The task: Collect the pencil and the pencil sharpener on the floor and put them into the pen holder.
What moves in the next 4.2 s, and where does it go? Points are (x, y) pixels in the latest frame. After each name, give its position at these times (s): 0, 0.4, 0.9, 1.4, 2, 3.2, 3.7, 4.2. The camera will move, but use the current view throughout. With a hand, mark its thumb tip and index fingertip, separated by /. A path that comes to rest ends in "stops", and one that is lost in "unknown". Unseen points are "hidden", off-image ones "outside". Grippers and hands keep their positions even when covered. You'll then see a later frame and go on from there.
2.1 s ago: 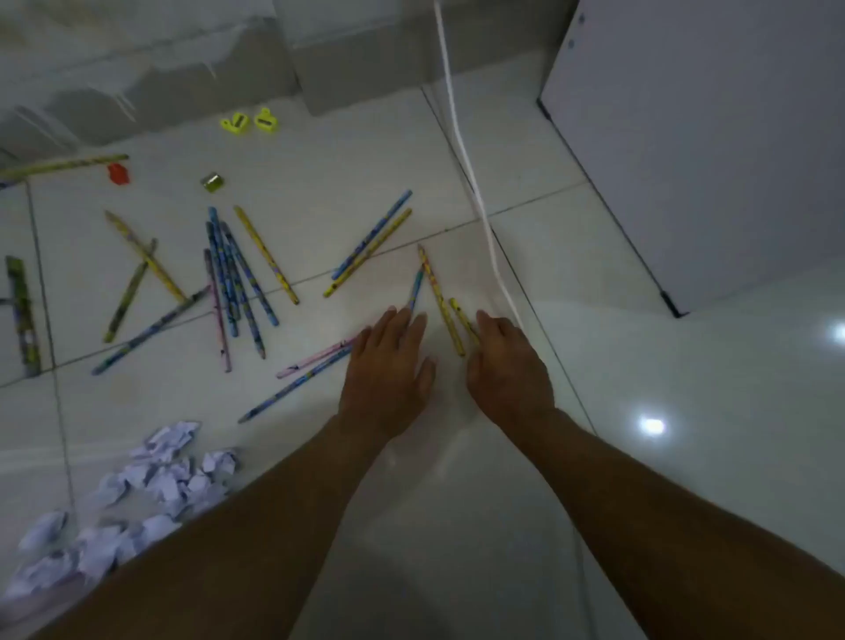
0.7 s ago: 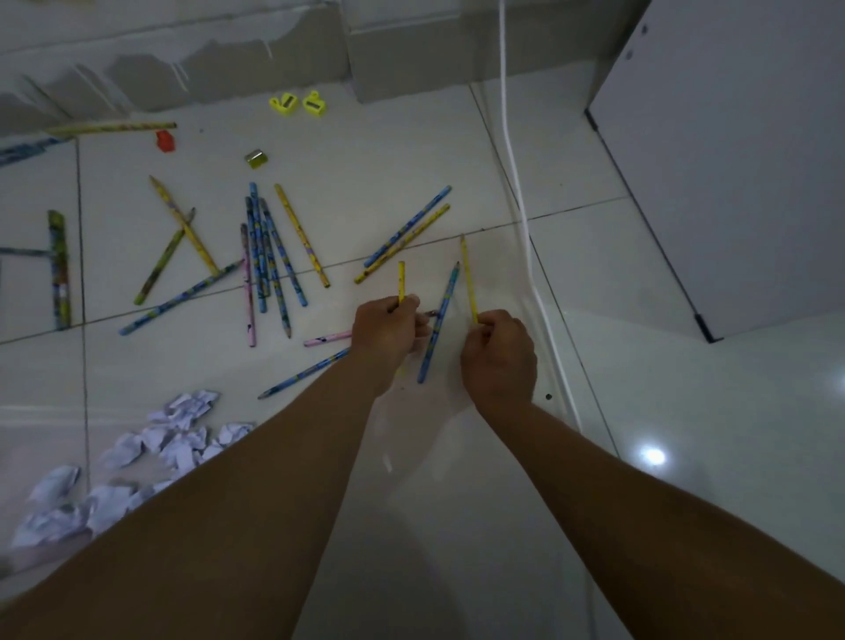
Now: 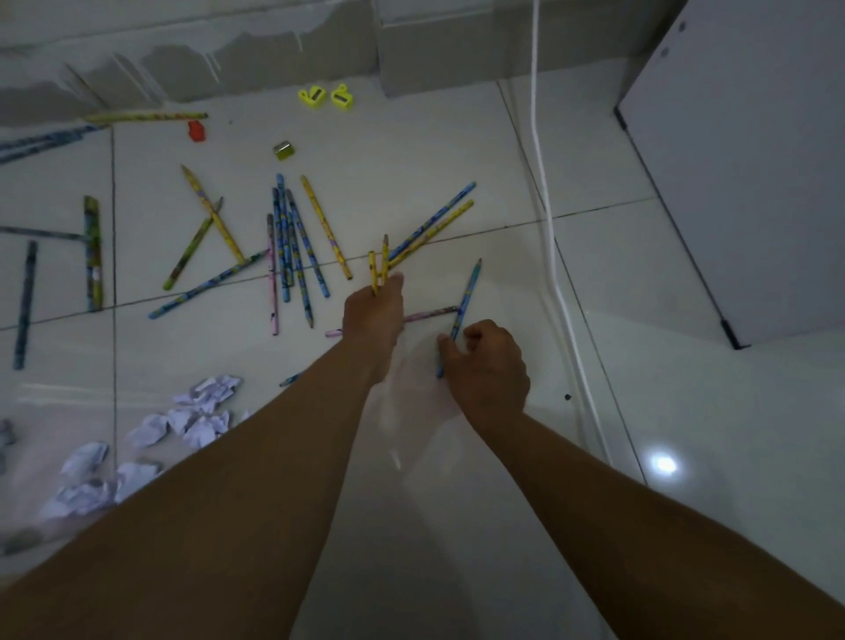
bunch of patterned pencils: (378, 284) (352, 307) (284, 333) (265, 366) (268, 348) (305, 273) (336, 227) (331, 254)
yellow pencil: (374, 280) (348, 298) hidden hidden hidden hidden hidden hidden
yellow pencil: (385, 271) (357, 298) hidden hidden hidden hidden hidden hidden
blue patterned pencil: (459, 317) (424, 281) (255, 320) (240, 365) hidden hidden hidden hidden
blue patterned pencil: (297, 377) (297, 377) (297, 377) (287, 379) (241, 372) hidden hidden hidden
pink pencil: (403, 319) (403, 319) (403, 319) (403, 319) (403, 319) (331, 283) hidden hidden
yellow pencil: (428, 238) (428, 238) (428, 238) (428, 238) (428, 238) (428, 238) (428, 238) (401, 253)
left hand: (395, 273)/(402, 301) (403, 279)/(373, 326) (279, 294)/(307, 331) (274, 329)/(287, 355) (265, 310)/(292, 345) (299, 219)/(328, 261) (351, 196)/(353, 236) (364, 226)/(349, 266)
right hand: (446, 332)/(465, 335) (437, 326)/(437, 325) (334, 353)/(331, 353) (360, 355)/(354, 352) (338, 336)/(336, 312) (349, 259)/(338, 259) (414, 251)/(408, 234) (411, 247)/(410, 247)

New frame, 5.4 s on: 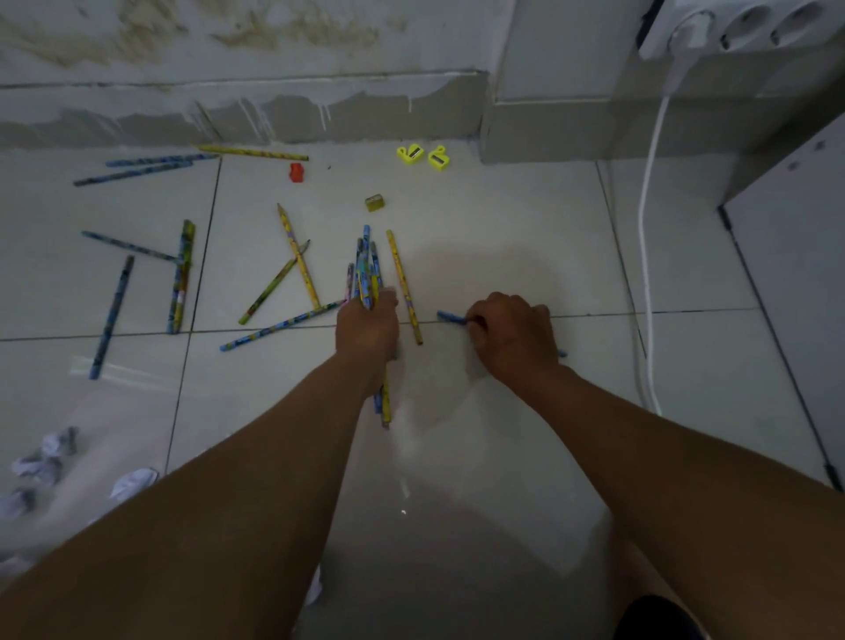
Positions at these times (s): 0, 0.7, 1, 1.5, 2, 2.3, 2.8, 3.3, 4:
bunch of patterned pencils: (370, 323) (301, 328) (292, 341) (287, 336) (294, 334) (294, 330) (296, 345) (316, 340) (279, 353)
blue patterned pencil: (495, 333) (343, 347) (329, 357) hidden hidden hidden hidden hidden hidden
yellow pencil: (404, 286) (404, 286) (402, 278) (355, 268) (288, 304) (291, 310) hidden hidden hidden
blue patterned pencil: (381, 289) (381, 289) (381, 289) (381, 289) (381, 289) (381, 289) (382, 290) (382, 272) (290, 328)
left hand: (388, 283)/(394, 300) (315, 264)/(327, 293) (271, 284)/(294, 309) (290, 273)/(303, 305) (279, 270)/(294, 306) (298, 278)/(313, 312) (311, 291)/(311, 328) (356, 285)/(340, 325) (299, 301)/(293, 335)
right hand: (475, 315)/(468, 318) (389, 301)/(390, 296) (409, 322)/(418, 316) (379, 323)/(375, 320) (343, 332)/(328, 346) (353, 320)/(322, 325) (384, 332)/(391, 323) (405, 323)/(404, 322) (364, 360)/(381, 349)

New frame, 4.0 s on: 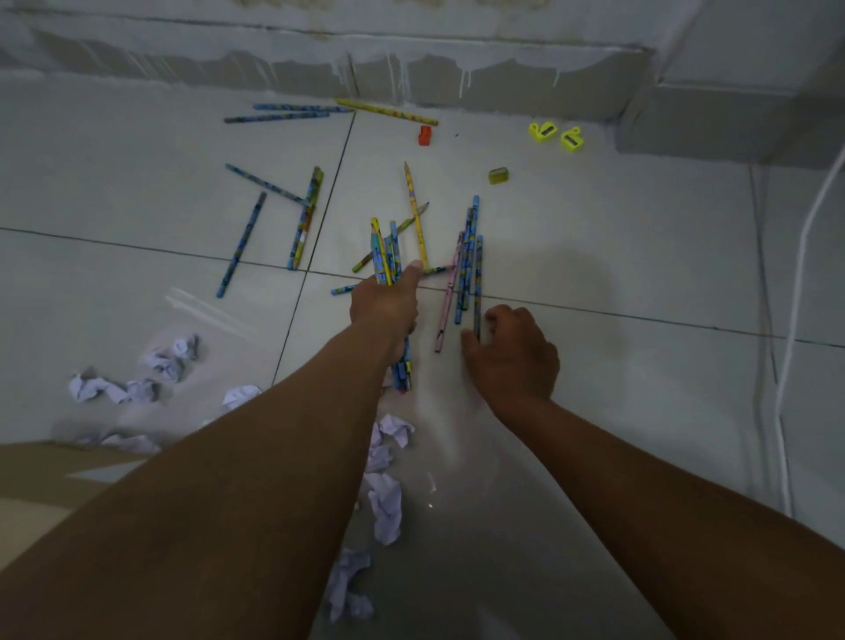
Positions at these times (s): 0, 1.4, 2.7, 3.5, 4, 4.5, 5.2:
bunch of patterned pencils: (391, 303) (377, 307) (422, 295) (389, 308) (390, 292) (348, 309) (356, 297)
dark patterned pencil: (478, 290) (394, 310) hidden hidden hidden hidden hidden
blue patterned pencil: (470, 253) (470, 253) (429, 277) hidden hidden hidden hidden
blue patterned pencil: (463, 268) (463, 268) (455, 276) (447, 267) (403, 273) (356, 306) hidden
pink pencil: (449, 293) (449, 293) (449, 293) (449, 293) (449, 293) (400, 279) (328, 280)
left hand: (418, 257)/(407, 289) (407, 264)/(397, 292) (447, 251)/(433, 282) (405, 277)/(406, 298) (417, 246)/(409, 282) (364, 264)/(355, 298) (395, 244)/(381, 278)
right hand: (469, 327)/(486, 320) (467, 304)/(471, 278) (474, 317)/(472, 303) (484, 305)/(481, 303) (434, 307)/(431, 302) (435, 305)/(434, 281) (392, 288)/(387, 285)

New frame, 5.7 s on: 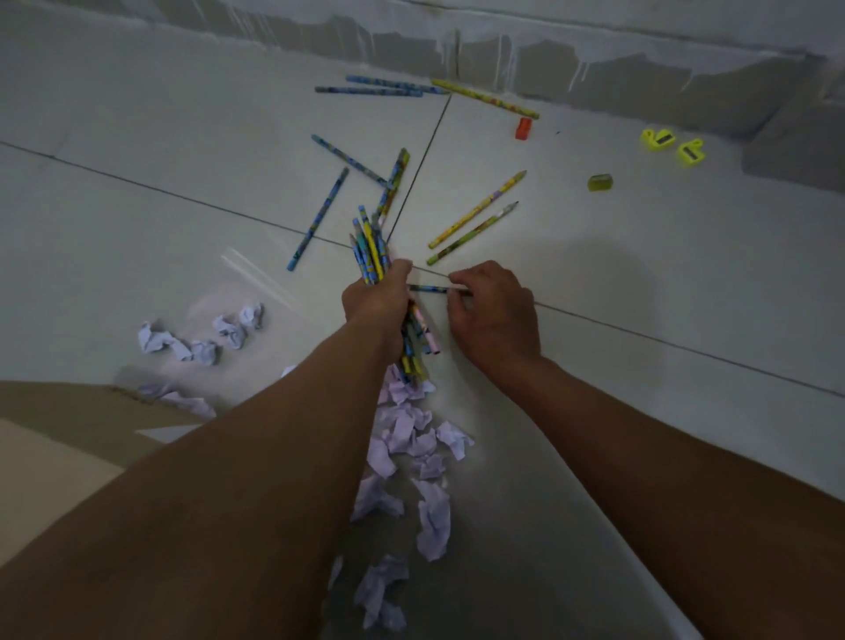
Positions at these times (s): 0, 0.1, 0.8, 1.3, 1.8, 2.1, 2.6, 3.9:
bunch of patterned pencils: (391, 297) (388, 301) (408, 247) (405, 251) (395, 290) (400, 260) (399, 215) (418, 164)
blue patterned pencil: (422, 288) (422, 287) (432, 162) (463, 229) hidden hidden hidden hidden
green patterned pencil: (471, 234) (471, 234) (471, 234) (471, 234) (460, 241) (447, 230) (438, 223) hidden
yellow pencil: (477, 210) (477, 210) (477, 210) (477, 210) (477, 210) (477, 210) (477, 210) (463, 140)
left hand: (410, 259)/(404, 282) (397, 271)/(403, 284) (438, 164)/(429, 227) (413, 209)/(421, 220) (400, 259)/(405, 268) (426, 194)/(413, 242) (418, 168)/(421, 193) (461, 145)/(447, 143)
right hand: (455, 291)/(452, 277) (444, 292)/(443, 273) (450, 219)/(446, 226) (486, 212)/(475, 213) (471, 242)/(458, 238) (459, 235)/(460, 239) (428, 197)/(421, 193) (449, 97)/(447, 95)

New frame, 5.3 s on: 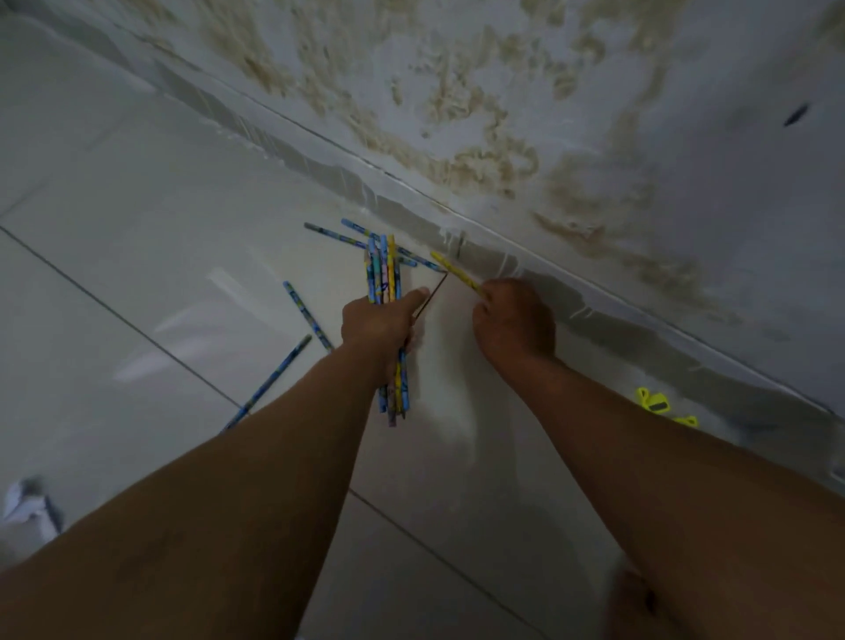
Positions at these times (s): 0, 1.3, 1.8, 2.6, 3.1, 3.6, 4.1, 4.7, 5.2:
bunch of patterned pencils: (388, 326) (309, 316) (307, 310) (333, 296) (313, 306) (319, 312) (293, 344) (252, 402) (239, 405)
yellow pencil: (465, 277) (324, 308) hidden hidden hidden hidden hidden hidden hidden
blue patterned pencil: (357, 243) (357, 243) (372, 242) (355, 290) (334, 309) hidden hidden hidden hidden
blue patterned pencil: (392, 247) (392, 247) (392, 247) (392, 247) (389, 244) (350, 256) (324, 332) hidden hidden
blue patterned pencil: (309, 317) hidden hidden hidden hidden hidden hidden (314, 328) (268, 327)
left hand: (429, 286)/(409, 311) (319, 278)/(322, 290) (350, 268)/(325, 293) (355, 258)/(338, 280) (331, 272)/(327, 284) (339, 261)/(336, 295) (314, 300)/(300, 325) (288, 360)/(274, 379) (259, 342)/(254, 382)
right hand: (485, 302)/(483, 298) (391, 270)/(388, 253) (410, 273)/(404, 269) (386, 304)/(386, 312) (424, 273)/(419, 268) (387, 295)/(385, 302) (344, 351)/(337, 354) (328, 375)/(341, 356) (290, 385)/(297, 393)

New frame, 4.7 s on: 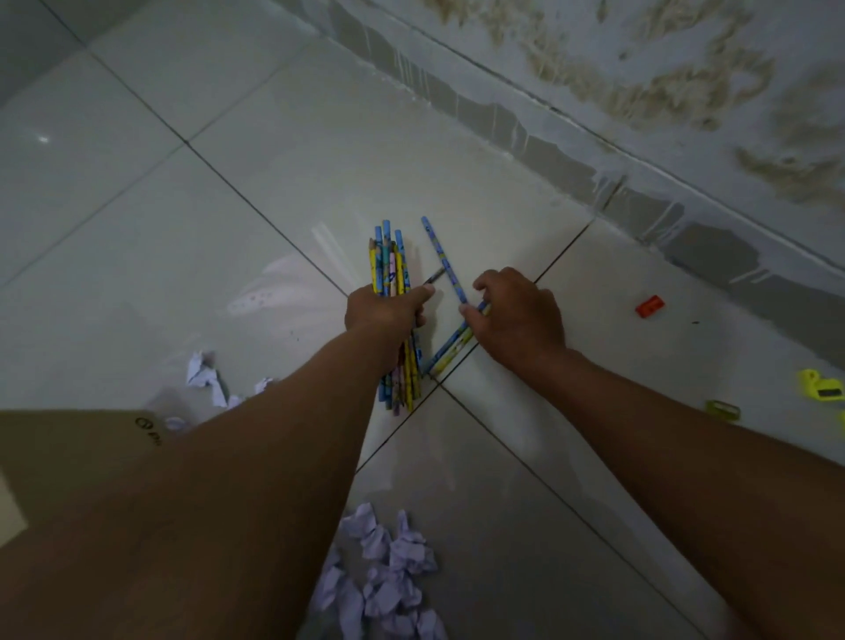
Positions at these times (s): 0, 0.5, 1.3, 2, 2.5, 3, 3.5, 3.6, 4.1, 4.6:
bunch of patterned pencils: (395, 317) (385, 316) (336, 324) (363, 314) (402, 308) (384, 321) (395, 308) (402, 306) (427, 316) (452, 313)
blue patterned pencil: (446, 264) (409, 254) (339, 309) hidden hidden hidden hidden hidden hidden hidden
blue patterned pencil: (433, 278) (433, 278) (384, 320) (370, 267) (430, 307) hidden hidden hidden hidden hidden
blue patterned pencil: (458, 334) (458, 334) (458, 334) (458, 334) (458, 334) (465, 324) (431, 280) (427, 284) (461, 335) hidden
green patterned pencil: (463, 340) (463, 340) (463, 340) (463, 340) (463, 340) (463, 340) (463, 340) (463, 340) (507, 360) (530, 280)
left hand: (432, 283)/(415, 300) (413, 259)/(400, 297) (351, 300)/(350, 308) (395, 256)/(382, 294) (427, 272)/(417, 288) (408, 295)/(403, 305) (434, 258)/(421, 287) (443, 256)/(429, 284) (456, 286)/(451, 292) (500, 273)/(474, 295)
right hand: (465, 304)/(476, 290) (433, 304)/(439, 313) (406, 305)/(394, 289) (400, 296)/(399, 302) (437, 309)/(432, 307) (460, 325)/(452, 320) (437, 288)/(436, 290) (437, 292)/(436, 293) (510, 358)/(499, 342) (544, 310)/(543, 316)

